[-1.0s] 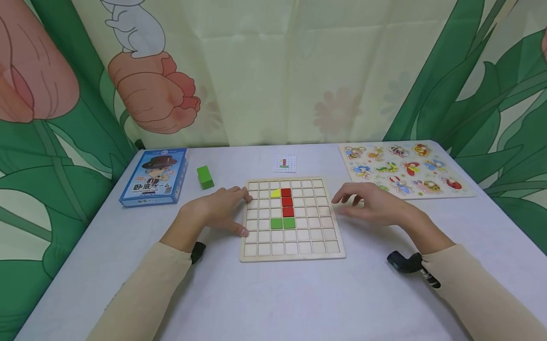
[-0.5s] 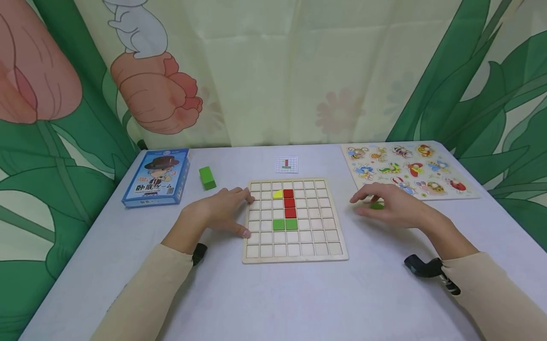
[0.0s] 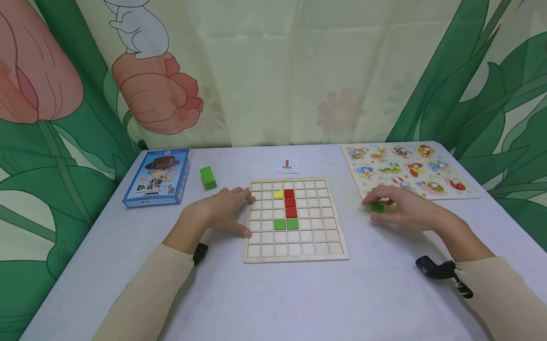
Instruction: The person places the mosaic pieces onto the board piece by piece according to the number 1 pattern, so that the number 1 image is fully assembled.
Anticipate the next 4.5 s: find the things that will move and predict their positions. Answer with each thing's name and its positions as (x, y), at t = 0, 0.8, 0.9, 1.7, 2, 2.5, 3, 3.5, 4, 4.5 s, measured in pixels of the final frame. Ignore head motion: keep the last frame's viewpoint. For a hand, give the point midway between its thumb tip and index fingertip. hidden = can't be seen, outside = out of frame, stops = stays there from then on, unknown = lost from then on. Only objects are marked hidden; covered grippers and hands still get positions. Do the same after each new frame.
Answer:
green square mosaic tile: (377, 207) (386, 221) (387, 224) (374, 208) (367, 201) (349, 195) (329, 198) (316, 206) (305, 213) (304, 221)
right hand: (370, 214) (389, 226) (389, 226) (377, 211) (371, 204) (353, 198) (333, 201) (319, 208) (307, 215) (305, 223)

